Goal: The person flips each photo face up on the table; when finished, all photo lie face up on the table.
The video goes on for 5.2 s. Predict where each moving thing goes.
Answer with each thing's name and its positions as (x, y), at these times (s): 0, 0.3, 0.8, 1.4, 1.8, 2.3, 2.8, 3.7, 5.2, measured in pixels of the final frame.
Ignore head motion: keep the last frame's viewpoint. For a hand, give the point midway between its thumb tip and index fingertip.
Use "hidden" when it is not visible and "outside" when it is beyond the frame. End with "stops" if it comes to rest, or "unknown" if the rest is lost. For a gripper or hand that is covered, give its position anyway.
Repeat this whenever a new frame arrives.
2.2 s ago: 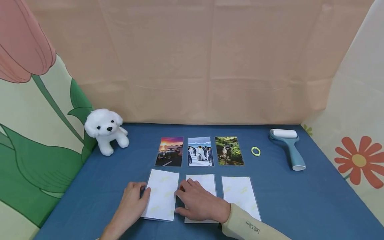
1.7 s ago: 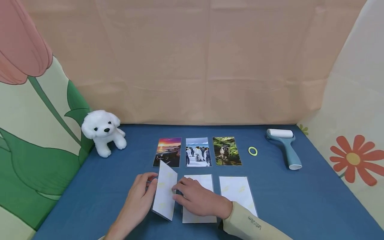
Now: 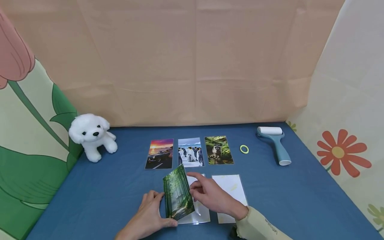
bamboo forest photo: (178, 193) (176, 190) (173, 187) (169, 186) (167, 188) (163, 191) (155, 198) stops
left hand: (168, 207) (166, 205) (163, 200) (158, 199) (156, 201) (152, 205) (143, 212) (140, 212) (176, 202)
right hand: (186, 181) (187, 180) (184, 184) (180, 191) (179, 194) (174, 198) (166, 207) (164, 211) (204, 203)

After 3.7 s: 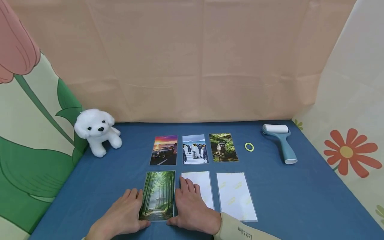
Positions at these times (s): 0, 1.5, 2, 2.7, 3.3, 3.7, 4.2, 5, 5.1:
fox photo: (197, 195) (197, 195) (197, 195) (197, 195) (202, 191) (215, 191) (219, 188) (215, 183) (214, 184)
left hand: (145, 208) (180, 199) (180, 197) (181, 198) (185, 189) (205, 183) (210, 202) (205, 199) (203, 198)
right hand: (169, 207) (208, 200) (208, 202) (208, 202) (206, 198) (211, 185) (218, 179) (222, 174) (222, 174)

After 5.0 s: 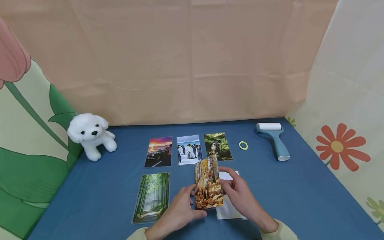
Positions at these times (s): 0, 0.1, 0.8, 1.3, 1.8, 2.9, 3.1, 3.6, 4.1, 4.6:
fox photo: (209, 183) (207, 183) (197, 186) (196, 186) (194, 193) stops
left hand: (200, 198) (198, 197) (187, 199) (184, 199) (182, 208) (180, 216) (181, 213) (199, 193) (216, 192) (216, 191)
right hand: (215, 173) (215, 173) (208, 187) (206, 194) (203, 200) (202, 205) (202, 204) (220, 195) (239, 197) (239, 200)

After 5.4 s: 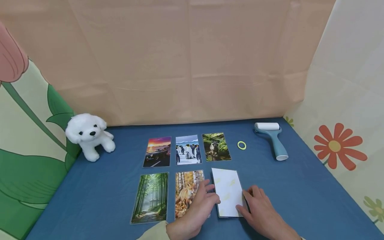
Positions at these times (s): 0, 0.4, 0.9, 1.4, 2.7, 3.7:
zebra photo: (229, 193) (233, 190) (244, 191) (243, 190) (234, 182) (228, 188)
left hand: (212, 189) (215, 181) (231, 189) (243, 204) (218, 194) (218, 204)
right hand: (236, 202) (235, 195) (239, 186) (241, 186) (244, 175) (237, 197)

